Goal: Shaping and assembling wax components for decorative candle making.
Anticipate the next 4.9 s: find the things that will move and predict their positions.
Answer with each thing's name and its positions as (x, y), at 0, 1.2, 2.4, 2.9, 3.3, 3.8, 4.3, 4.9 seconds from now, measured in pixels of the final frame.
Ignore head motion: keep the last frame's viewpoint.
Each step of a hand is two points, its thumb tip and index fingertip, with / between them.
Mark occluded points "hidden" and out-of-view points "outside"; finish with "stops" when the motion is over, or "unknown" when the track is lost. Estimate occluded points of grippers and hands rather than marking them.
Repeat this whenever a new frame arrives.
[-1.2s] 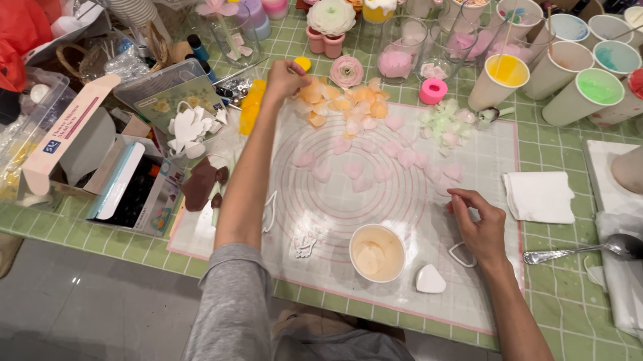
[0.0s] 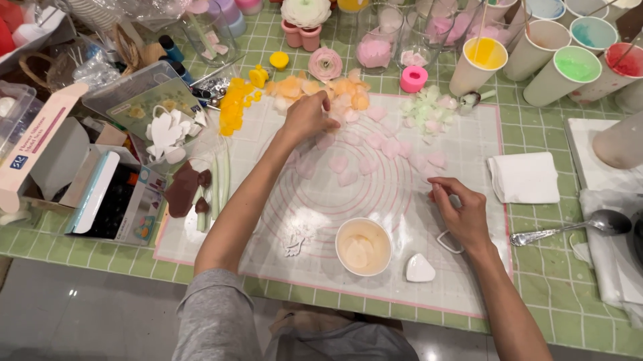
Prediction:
pale pink wax petals: (387, 146) (387, 146) (397, 142) (397, 132) (418, 157) (435, 154) (425, 171) (376, 138)
left hand: (332, 123)/(323, 107) (369, 113)/(376, 104) (393, 149)/(391, 141) (395, 140)/(401, 129) (409, 167)/(420, 150) (429, 157)/(434, 144) (417, 179)/(427, 164) (377, 143)/(380, 133)
right hand: (437, 188)/(431, 180) (471, 169)/(462, 164) (473, 167)/(464, 162) stops

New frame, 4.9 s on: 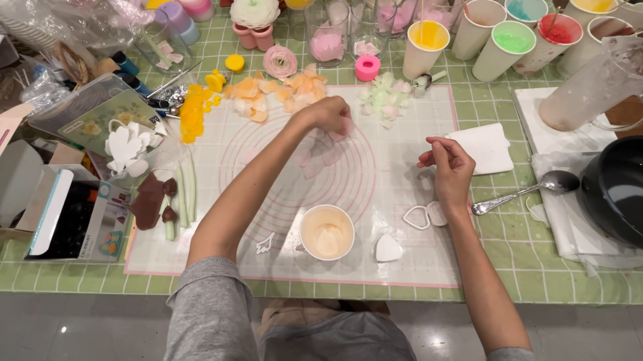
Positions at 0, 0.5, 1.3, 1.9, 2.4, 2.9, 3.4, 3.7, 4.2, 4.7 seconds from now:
pale pink wax petals: (341, 128) (321, 119) (288, 131) (252, 149) (253, 154) (274, 162) (305, 152) (309, 156) (331, 148) (312, 141)
left hand: (344, 134)/(346, 123) (326, 128)/(325, 110) (290, 140)/(287, 122) (253, 158)/(258, 142) (253, 167)/(254, 141) (274, 171)/(276, 154) (301, 164)/(306, 142) (306, 169)/(314, 148) (330, 160)/(337, 136) (310, 154)/(312, 133)

